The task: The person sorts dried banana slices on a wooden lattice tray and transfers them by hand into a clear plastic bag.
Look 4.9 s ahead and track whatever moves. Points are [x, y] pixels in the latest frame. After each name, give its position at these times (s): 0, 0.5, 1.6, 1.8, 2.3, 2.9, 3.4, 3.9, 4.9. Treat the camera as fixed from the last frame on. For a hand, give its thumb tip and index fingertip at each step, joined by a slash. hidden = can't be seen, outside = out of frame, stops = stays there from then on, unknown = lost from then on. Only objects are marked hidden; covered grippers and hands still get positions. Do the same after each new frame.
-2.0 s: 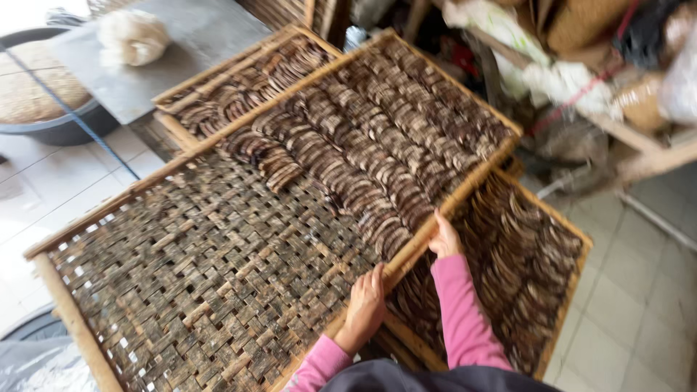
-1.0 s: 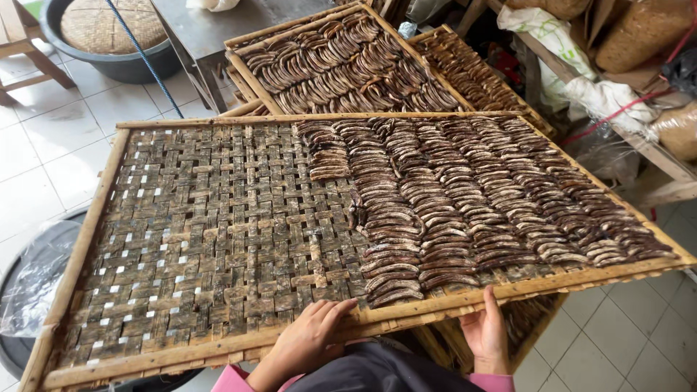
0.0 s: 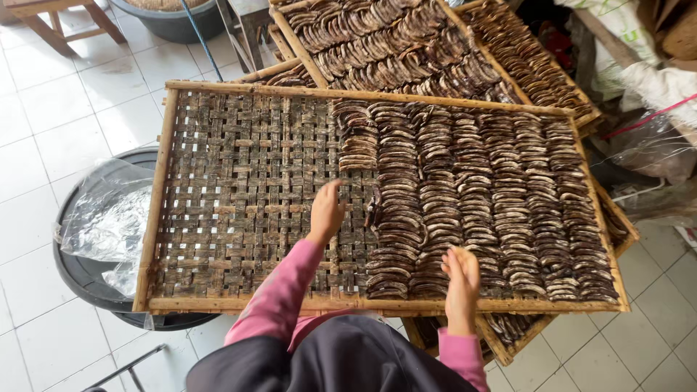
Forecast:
handful of dried banana slices: [357, 144] [342, 169] [356, 150] [318, 138] hidden hidden [367, 133] [365, 142] [365, 118]
left hand: [346, 199]/[339, 180] [333, 174]/[323, 163] [341, 153]/[335, 139] [302, 144]/[294, 131] [334, 194]/[342, 169] [325, 161]/[326, 144] [368, 148]/[379, 131] [359, 152]/[363, 143] [377, 131]/[382, 118]
right hand: [453, 257]/[453, 251] [373, 185]/[374, 181] [402, 172]/[400, 175] [368, 165]/[370, 153] [373, 165]/[370, 161] [376, 165]/[373, 161] [383, 214]/[380, 206] [386, 140]/[385, 132] [444, 163]/[448, 158]

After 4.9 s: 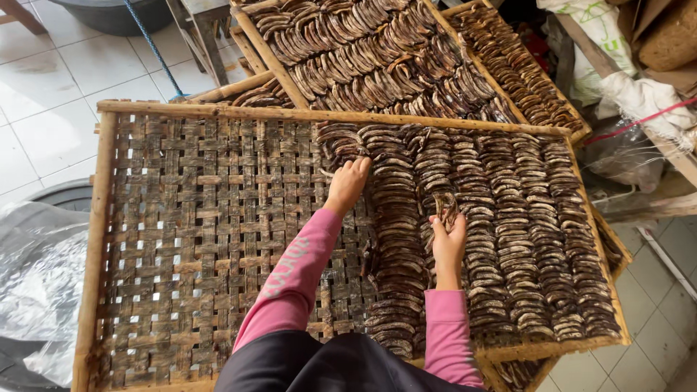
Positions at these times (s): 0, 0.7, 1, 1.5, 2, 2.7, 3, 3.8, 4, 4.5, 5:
handful of dried banana slices: [348, 161] [300, 184] [333, 160] [337, 150] [280, 257] [298, 382] outside outside outside outside outside
left hand: [362, 174]/[368, 161] [309, 169]/[304, 161] [338, 170]/[326, 143] [333, 157]/[323, 138] [273, 241]/[271, 225] [287, 376]/[280, 361] outside outside outside outside outside
right hand: [437, 218]/[441, 212] [369, 174]/[363, 166] [371, 183]/[364, 173] [372, 166]/[374, 153] [364, 188]/[353, 172] [306, 341]/[308, 338] outside outside outside outside outside

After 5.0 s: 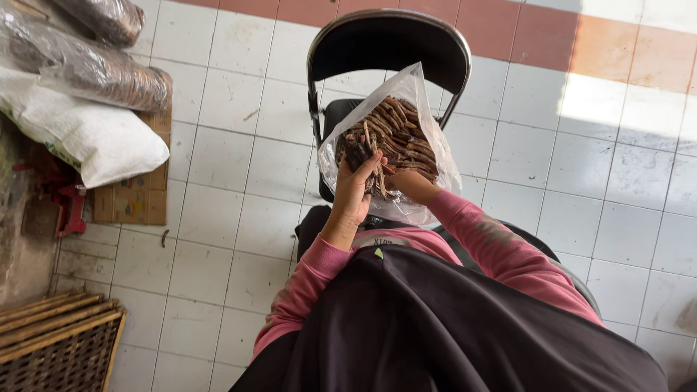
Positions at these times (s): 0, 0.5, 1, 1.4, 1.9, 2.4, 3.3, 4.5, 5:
handful of dried banana slices: [362, 158] [397, 137] [380, 165] [370, 167] [370, 166] [375, 164] [375, 166] [378, 162] [375, 159]
left hand: [377, 157]/[372, 149] [408, 139]/[403, 132] [397, 170]/[389, 159] [375, 161]/[378, 161] [378, 160]/[379, 160] [376, 158]/[381, 162] [376, 159]/[377, 162] [385, 163]/[378, 155] [382, 159]/[383, 167]
right hand: [390, 188]/[389, 187] [386, 179]/[381, 166] [395, 162]/[395, 154] [411, 159]/[411, 153] [412, 157]/[412, 153] [390, 176]/[388, 168] [391, 177]/[391, 169] [391, 175]/[397, 162] [402, 157]/[396, 150]

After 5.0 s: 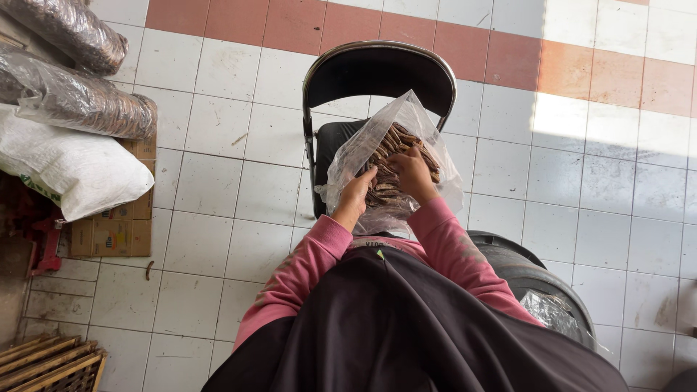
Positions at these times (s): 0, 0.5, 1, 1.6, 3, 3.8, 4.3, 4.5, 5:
left hand: [375, 170]/[376, 178] [381, 175]/[373, 168] [374, 164]/[377, 167] [377, 169]/[378, 164] [384, 172]/[370, 164] [382, 174]/[374, 165] [377, 171]/[367, 160] [378, 172]/[368, 161] [385, 173]/[378, 165]
right hand: [395, 165]/[390, 160] [381, 168]/[379, 161] [405, 158]/[404, 153] [384, 155]/[379, 152] [396, 159]/[394, 150] [389, 160]/[387, 155] [410, 157]/[402, 148] [412, 158]/[401, 153] [384, 168]/[378, 159]

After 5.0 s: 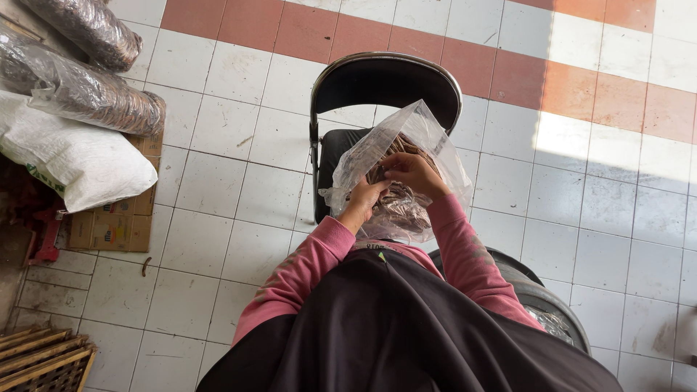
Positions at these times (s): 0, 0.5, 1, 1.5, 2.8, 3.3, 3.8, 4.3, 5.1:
handful of dried banana slices: [377, 174] [379, 179] [377, 174] [375, 181] [378, 174] [380, 173] [377, 177] [394, 172] hidden
left hand: [389, 181]/[383, 173] [376, 172]/[381, 173] [384, 178]/[379, 170] [376, 175]/[379, 174] [378, 176]/[374, 166] [377, 175]/[369, 166] [385, 175]/[372, 162] [397, 188]/[402, 170] [401, 211]/[402, 207]
right hand: [389, 175]/[384, 166] [420, 166]/[412, 162] [391, 168]/[389, 164] [419, 164]/[415, 155] [415, 166]/[417, 158] [404, 158]/[401, 149] [410, 160]/[408, 152] [384, 225]/[398, 237] [455, 308]/[469, 303]

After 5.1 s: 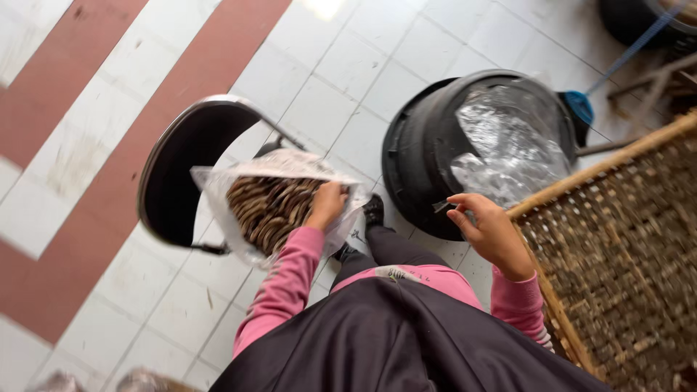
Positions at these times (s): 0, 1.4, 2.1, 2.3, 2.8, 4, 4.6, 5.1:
few curved dried banana slices: hidden outside outside outside outside [561, 229] [402, 180] [289, 212]
small bunch of dark dried banana slices: hidden [629, 297] [629, 297] [629, 297] [657, 289] [675, 358] [537, 181] [338, 201]
left hand: [347, 195]/[343, 192] outside outside outside outside [620, 251]/[618, 240] [442, 205]/[439, 201] [311, 237]/[303, 226]
right hand: [450, 212]/[450, 197] outside outside outside outside outside [588, 184]/[576, 174] [352, 213]/[336, 213]

